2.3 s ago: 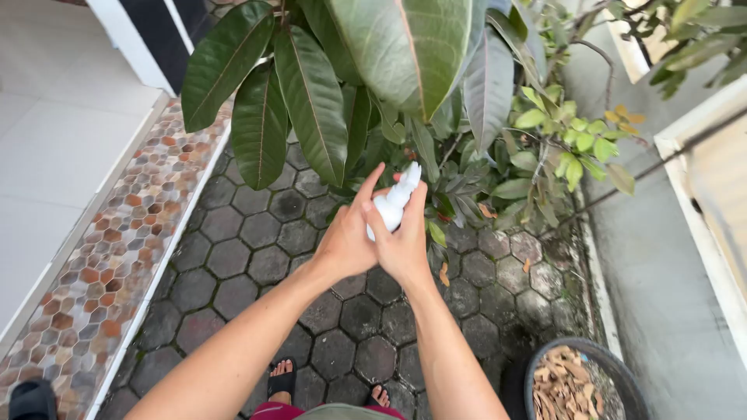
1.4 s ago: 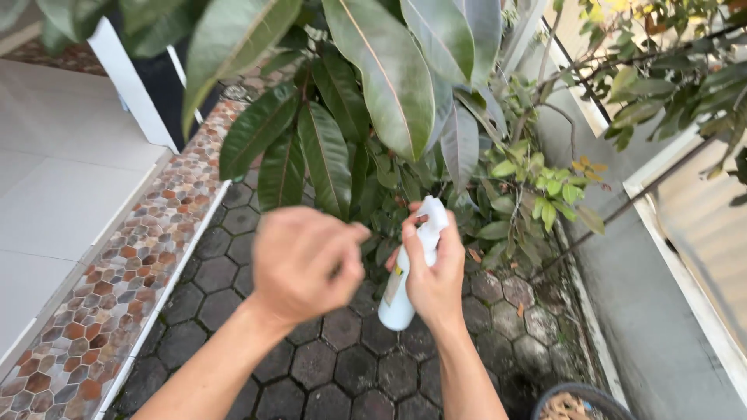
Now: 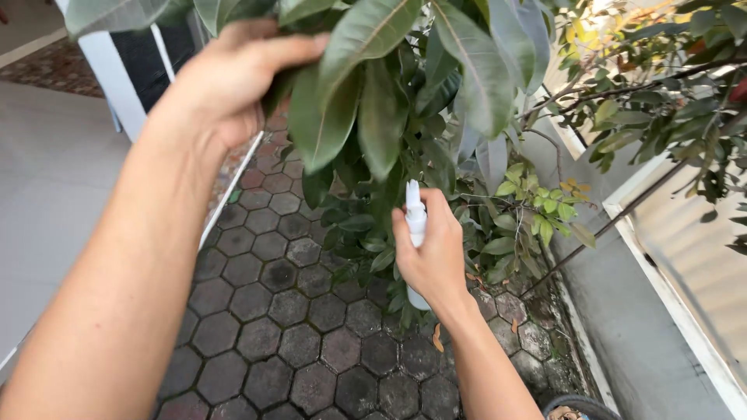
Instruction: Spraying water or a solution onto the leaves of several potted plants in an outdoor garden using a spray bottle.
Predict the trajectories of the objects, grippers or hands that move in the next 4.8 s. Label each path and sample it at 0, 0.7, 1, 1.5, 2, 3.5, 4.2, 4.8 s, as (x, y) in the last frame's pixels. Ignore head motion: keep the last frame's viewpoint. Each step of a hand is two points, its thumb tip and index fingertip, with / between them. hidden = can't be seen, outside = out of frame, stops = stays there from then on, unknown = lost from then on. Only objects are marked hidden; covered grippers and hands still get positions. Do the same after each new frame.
white spray bottle: (417, 245) (396, 209) (387, 198) (410, 209) (422, 210) (724, 113) (656, 51) (612, 63)
left hand: (322, 46)/(327, 27) (428, 23)/(420, 17) (410, 98)/(431, 63) (367, 109)/(403, 92) (358, 111)/(393, 106) (510, 118)/(557, 112) outside unknown
right hand: (396, 210)/(413, 201) (377, 170)/(395, 159) (370, 152)/(393, 133) (389, 170)/(411, 145) (414, 169)/(428, 172) (679, 61)/(675, 35) outside (552, 8)/outside

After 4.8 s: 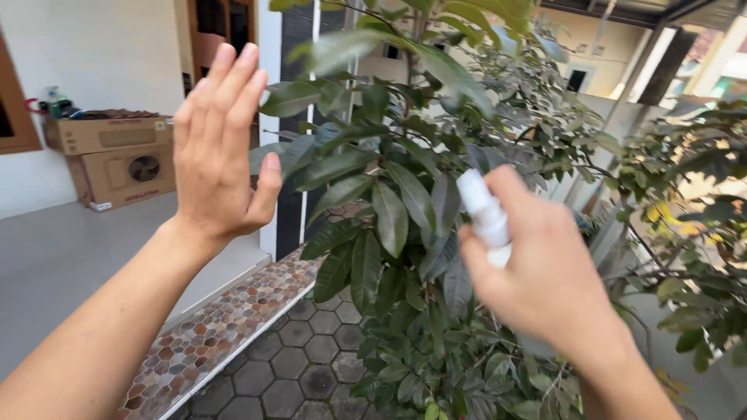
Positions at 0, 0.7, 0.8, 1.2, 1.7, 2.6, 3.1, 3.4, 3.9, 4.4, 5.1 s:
white spray bottle: (504, 254) (321, 245) (322, 237) (308, 256) (344, 276) outside outside outside outside outside outside
left hand: (272, 151)/(257, 74) (222, 161)/(222, 109) (225, 163)/(230, 109) (210, 193)/(214, 134) (212, 186)/(211, 123) outside outside outside outside outside outside
right hand: (470, 225)/(489, 203) (314, 244)/(329, 227) (316, 243)/(330, 225) (303, 260)/(318, 250) (325, 234)/(335, 226) outside outside outside outside outside outside

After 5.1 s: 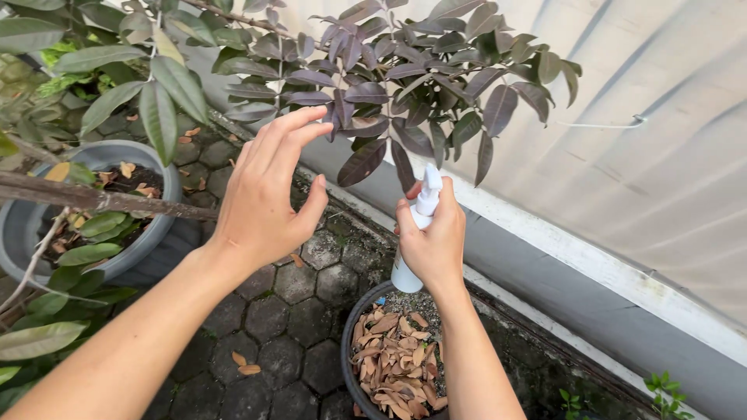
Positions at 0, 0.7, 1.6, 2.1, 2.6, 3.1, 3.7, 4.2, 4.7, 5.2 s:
white spray bottle: (417, 231) (453, 233) (480, 223) (546, 184) (570, 139) (570, 96) (482, 61) (426, 87) (356, 125) (314, 141)
left hand: (316, 180)/(323, 124) (366, 162)/(360, 103) (392, 149)/(402, 110) (402, 116)/(395, 80) (407, 87)/(418, 32) (375, 88)/(373, 22) (302, 126)/(282, 61) (264, 132)/(226, 56) (197, 152)/(149, 80) (165, 170)/(106, 102)
right hand: (402, 200)/(416, 196) (441, 199)/(455, 200) (471, 199)/(486, 194) (540, 146)/(547, 134) (552, 99)/(554, 72) (542, 60)/(545, 26) (434, 50)/(418, 13) (380, 76)/(364, 45) (313, 108)/(320, 92) (271, 124)/(265, 94)

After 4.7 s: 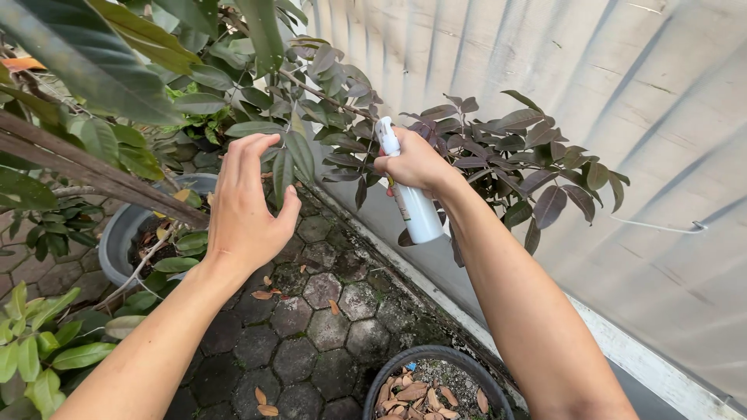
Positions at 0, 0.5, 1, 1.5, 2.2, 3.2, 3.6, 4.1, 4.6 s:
white spray bottle: (407, 184) (371, 192) (350, 205) (310, 156) (293, 136) (175, 152) (232, 185) (221, 175) (201, 185)
left hand: (288, 189)/(272, 137) (263, 198)/(242, 147) (256, 196)/(232, 145) (232, 169)/(192, 127) (200, 172)/(166, 120) (153, 148)/(110, 104) (165, 166)/(118, 121) (167, 171)/(122, 123) (171, 164)/(119, 112)
right hand: (375, 167)/(382, 155) (341, 175)/(341, 152) (318, 189)/(322, 170) (282, 136)/(291, 118) (247, 140)/(246, 129) (154, 138)/(164, 120) (213, 166)/(224, 144) (204, 158)/(211, 132) (180, 167)/(192, 149)

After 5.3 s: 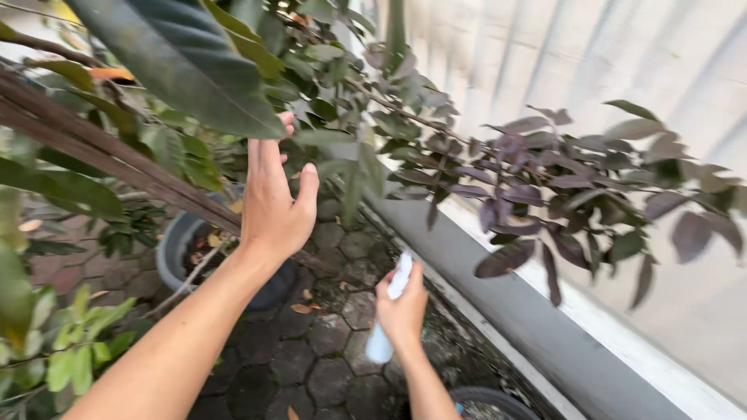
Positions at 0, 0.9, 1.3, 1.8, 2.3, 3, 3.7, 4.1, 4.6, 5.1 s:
white spray bottle: (389, 310) (502, 157) (580, 209) (710, 275) outside (618, 356) (476, 348) (424, 286) (365, 195) (368, 295)
left hand: (309, 169)/(285, 114) (394, 137)/(386, 80) (428, 151)/(429, 96) (493, 168)/(508, 113) (525, 188)/(545, 133) (481, 226)/(496, 171) (381, 255)/(387, 207) (340, 252)/(341, 204) (283, 195)/(252, 146) (203, 390)/(232, 380)
right hand: (383, 283)/(394, 275) (478, 128)/(486, 105) (564, 170)/(577, 156) (700, 234)/(711, 229) outside (627, 321)/(636, 309) (463, 316)/(479, 300) (425, 253)/(437, 249) (350, 161)/(367, 130) (318, 246)/(343, 190)

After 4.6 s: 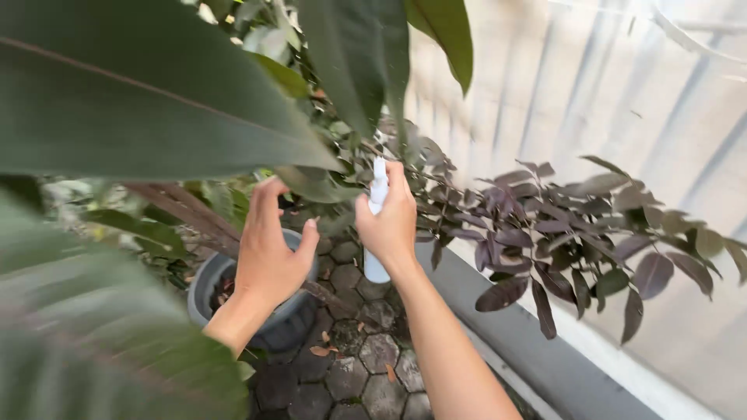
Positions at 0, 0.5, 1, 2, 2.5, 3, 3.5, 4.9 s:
white spray bottle: (377, 222) (381, 294) (484, 208) outside outside hidden hidden (518, 160)
left hand: (312, 222)/(289, 183) (260, 363)/(283, 351) outside unknown
right hand: (365, 194)/(378, 169) (343, 256)/(361, 215) (449, 134)/(469, 104) outside unknown

